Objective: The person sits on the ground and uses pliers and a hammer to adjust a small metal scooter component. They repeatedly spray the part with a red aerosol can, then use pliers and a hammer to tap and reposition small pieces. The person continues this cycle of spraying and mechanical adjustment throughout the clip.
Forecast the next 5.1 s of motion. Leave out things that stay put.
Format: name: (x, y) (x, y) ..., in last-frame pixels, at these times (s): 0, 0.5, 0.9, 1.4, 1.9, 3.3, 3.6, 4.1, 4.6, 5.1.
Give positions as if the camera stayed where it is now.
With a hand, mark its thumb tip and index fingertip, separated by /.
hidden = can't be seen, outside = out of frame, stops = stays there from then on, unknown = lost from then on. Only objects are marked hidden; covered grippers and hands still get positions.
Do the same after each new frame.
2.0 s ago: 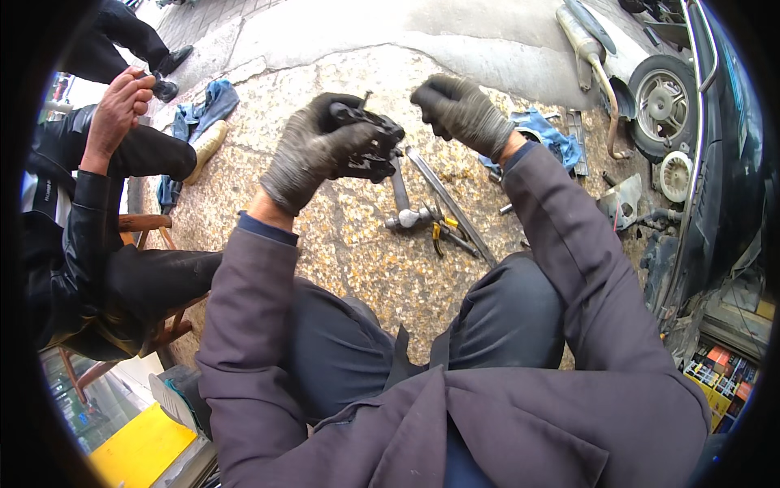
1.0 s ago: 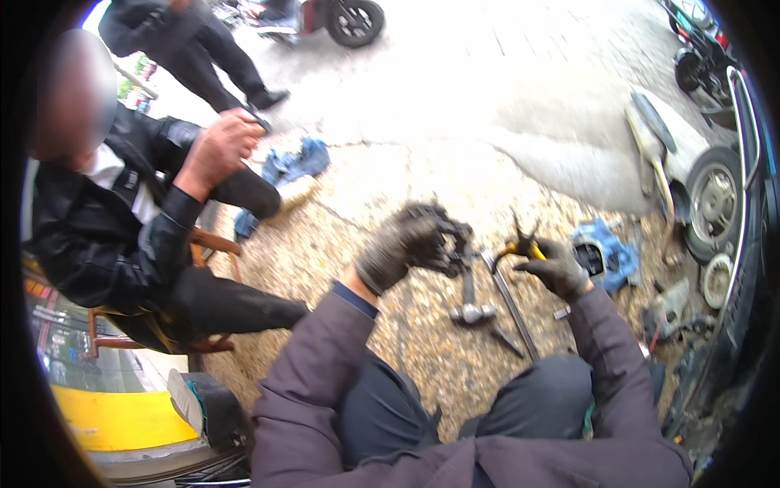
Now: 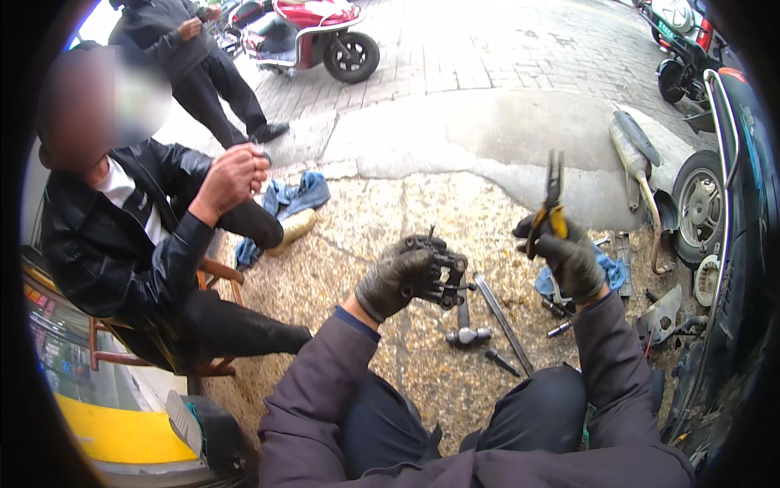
black metal rocker arm assembly: (438, 272) (448, 285) (447, 307) (448, 307) (449, 299) (463, 279) (462, 288) (463, 289) (462, 265) (444, 244)
yellow-handled needle-nose pliers: (552, 210) (486, 250) (484, 267) (487, 268) (486, 265) (496, 253) (491, 258) (493, 264) (492, 257) (485, 254)
left hand: (424, 255)/(441, 245) (430, 267)/(460, 258) (439, 284)/(470, 274) (437, 286)/(468, 279) (438, 282)/(466, 273) (464, 285)/(477, 255) (450, 293)/(480, 262) (451, 296)/(477, 265) (469, 280)/(461, 248) (455, 255)/(440, 228)
right hand: (539, 240)/(528, 223) (496, 288)/(475, 259) (497, 295)/(473, 275) (497, 293)/(475, 275) (494, 288)/(487, 278) (507, 286)/(489, 261) (504, 291)/(487, 270) (495, 286)/(489, 279) (501, 279)/(492, 268) (490, 276)/(482, 264)

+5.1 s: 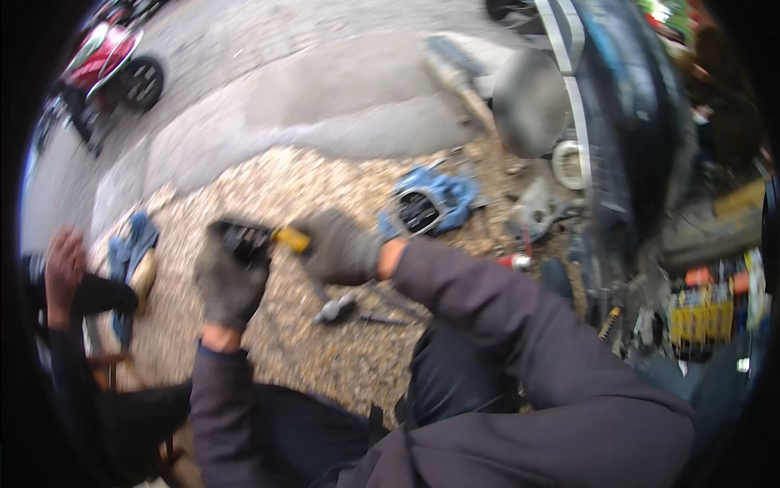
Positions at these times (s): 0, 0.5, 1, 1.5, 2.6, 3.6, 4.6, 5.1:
black metal rocker arm assembly: (246, 240) (261, 234) (254, 226) (254, 239) (260, 244) (262, 249) (323, 224) (463, 239)
yellow-handled needle-nose pliers: (280, 235) (296, 227) (297, 210) (287, 215) (295, 210) (296, 212) (358, 199) (499, 232)
left hand: (263, 246)/(236, 226) (272, 250)/(241, 226) (274, 248)/(237, 206) (255, 239)/(251, 221) (256, 246)/(253, 240) (233, 235)/(253, 240) (307, 200)/(331, 201) (468, 216)/(471, 203)
right hand: (305, 253)/(294, 242) (305, 251)/(299, 240) (305, 234)/(303, 226) (300, 240)/(296, 229) (304, 242)/(307, 237) (304, 245)/(301, 236) (379, 235)/(370, 225) (509, 241)/(497, 242)

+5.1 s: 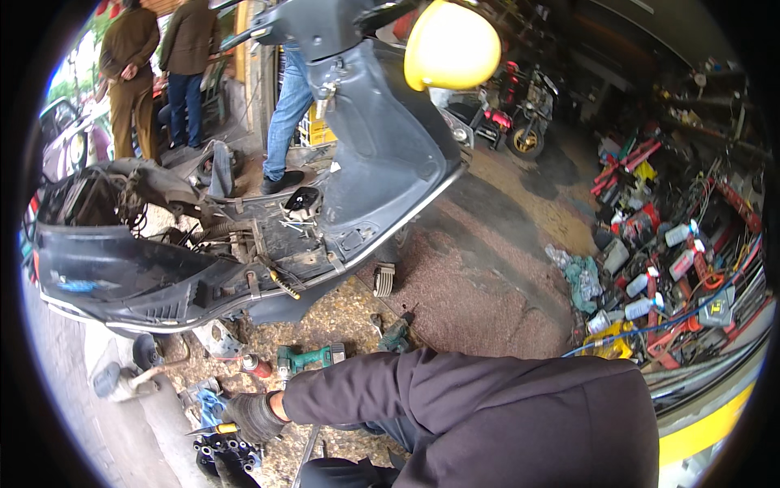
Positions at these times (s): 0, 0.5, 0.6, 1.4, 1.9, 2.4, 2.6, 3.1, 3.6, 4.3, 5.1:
black metal rocker arm assembly: (229, 451) (220, 445) (220, 447) (237, 444) (238, 450) (238, 451) (254, 444) (257, 442) (255, 447) (256, 443) (239, 468)
yellow-handled needle-nose pliers: (218, 428) (216, 421) (222, 422) (247, 409) (238, 413) (232, 404) (224, 395) (220, 400) (214, 409) (229, 398) (73, 334)
left hand: (214, 454)/(207, 445) (220, 440)/(214, 430) (223, 441)/(201, 431) (231, 446)/(208, 439) (237, 446)/(216, 443) (232, 452)/(212, 447) (246, 444)/(227, 437) (245, 440)/(227, 432) (230, 458)/(222, 442) (239, 442)/(228, 435) (212, 465)/(218, 452)
right hand: (222, 419)/(225, 429) (232, 408)/(226, 401) (245, 420)/(238, 418) (263, 431)/(254, 421) (259, 428)/(252, 420) (251, 420)/(243, 410) (241, 412)/(239, 406) (235, 416)/(228, 411) (231, 422)/(232, 414) (238, 416)/(232, 409) (98, 347)/(90, 333)

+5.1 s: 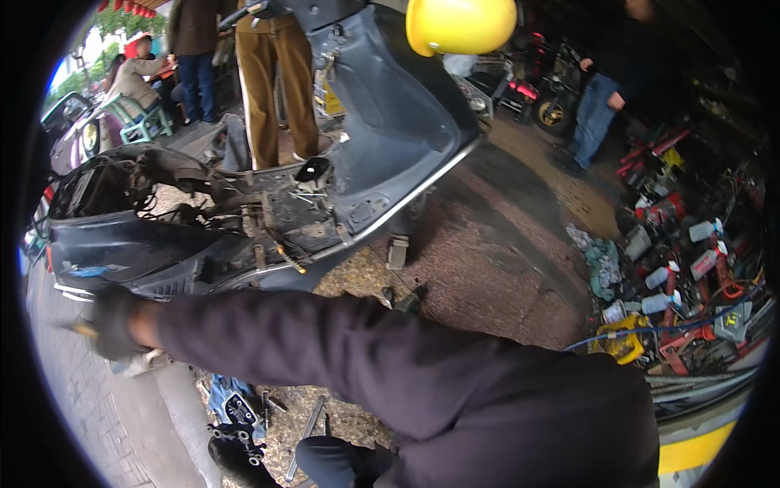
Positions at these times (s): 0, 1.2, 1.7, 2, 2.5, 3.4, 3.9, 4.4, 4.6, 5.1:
black metal rocker arm assembly: (239, 444) (259, 448) (262, 435) (256, 437) (270, 436) (276, 440) (270, 448) (272, 458) stops
yellow-handled needle-nose pliers: (83, 328) (229, 406) (226, 408) (234, 404) (249, 395) (301, 403) stops
red aerosol can with straw: (263, 340) (263, 340) (263, 340) (263, 340) (263, 340) (265, 340) (237, 399) (262, 457) stops
left hand: (214, 441)/(221, 429) (247, 460)/(245, 452) (261, 443)/(254, 443) (259, 445)/(250, 445) (271, 443)/(263, 442) (279, 444)/(273, 448) (270, 450)/(268, 455) (269, 459)/(269, 465) (270, 459)/(268, 465) (270, 462)/(265, 458)
right hand: (107, 337)/(100, 324) (243, 424)/(241, 412) (238, 427)/(236, 412) (244, 421)/(243, 409) (263, 409)/(257, 396) (270, 342)/(260, 324) (231, 386)/(205, 366) (276, 446)/(245, 455) (276, 448)/(245, 458) (273, 445)/(240, 447)

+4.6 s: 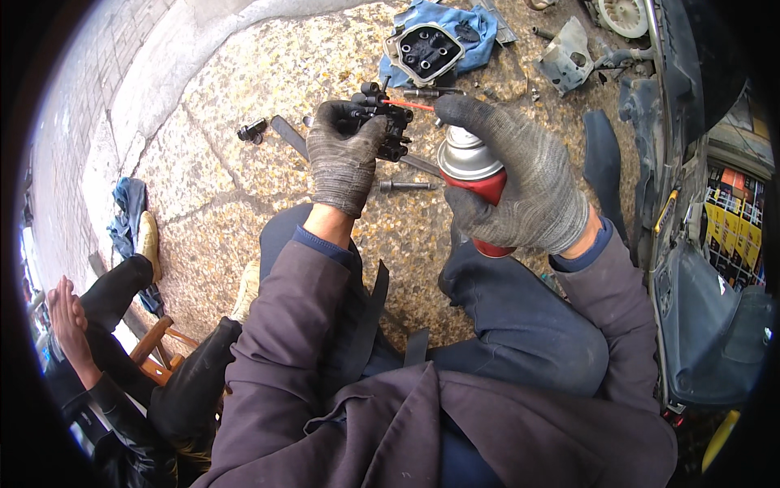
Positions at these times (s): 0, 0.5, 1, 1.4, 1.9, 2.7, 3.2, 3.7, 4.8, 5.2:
black metal rocker arm assembly: (383, 122) (398, 128) (402, 133) (399, 136) (402, 128) (402, 129) (406, 137) (429, 172) (432, 176) (441, 154)
red aerosol can with straw: (477, 183) (498, 187) (515, 187) (521, 194) (531, 167) (554, 127) stops
left hand: (381, 119)/(364, 114) (376, 121)/(379, 106) (363, 121)/(384, 102) (357, 123)/(390, 100) (368, 117)/(380, 99) (369, 121)/(372, 103) (367, 114)/(388, 107) (406, 127)/(423, 131) (401, 120)/(415, 131) (439, 140)/(418, 126)
right hand: (466, 184)/(440, 103) (485, 189)/(481, 99) (498, 199)/(511, 91) (501, 203)/(517, 91) (531, 157)/(565, 72) (556, 127)/(580, 117) (568, 116)/(588, 110) (465, 137)/(457, 130) (466, 140)/(464, 144) (463, 141)/(468, 144)

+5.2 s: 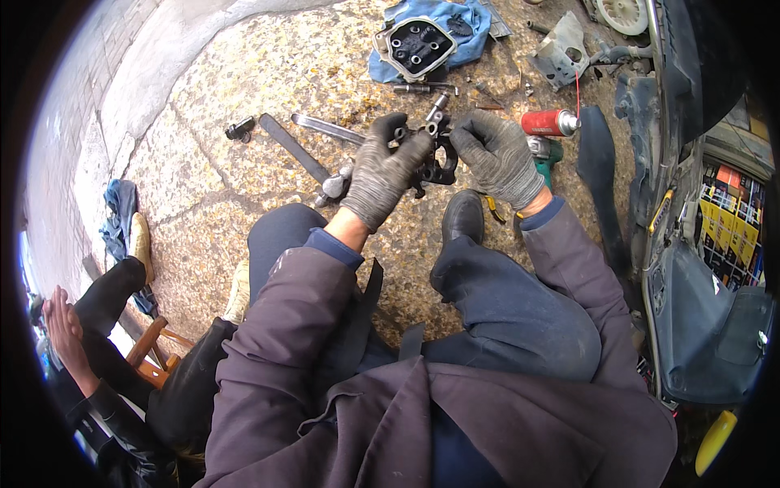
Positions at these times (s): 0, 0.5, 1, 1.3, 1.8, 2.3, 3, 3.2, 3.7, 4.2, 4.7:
black metal rocker arm assembly: (429, 152) (406, 145) (330, 128) (312, 124) (327, 112) (320, 122) (319, 119) (316, 113) stops
long flat steel pry bar: (344, 134) (344, 134) (358, 146) (351, 142) (321, 101) (293, 124) (294, 122) (281, 115) (289, 118) (298, 100) (304, 95)
left hand: (426, 139)/(405, 123) (428, 170)/(405, 134) (345, 137)/(330, 120) (330, 129)/(304, 115) (343, 118)/(311, 108) (335, 122)/(313, 118) (333, 122)/(308, 120) (333, 122)/(306, 120) (334, 121)/(305, 119) (335, 119)/(309, 113) (336, 119)/(311, 114)
right hand: (451, 139)/(456, 142) (417, 145)/(423, 138) (417, 177)/(409, 153) (416, 167)/(415, 146) (402, 139)/(408, 125) (369, 129)/(343, 105) (371, 128)/(346, 107) (350, 119)/(341, 85) (347, 119)/(369, 108) (352, 98)/(370, 90) (354, 99)/(374, 91)

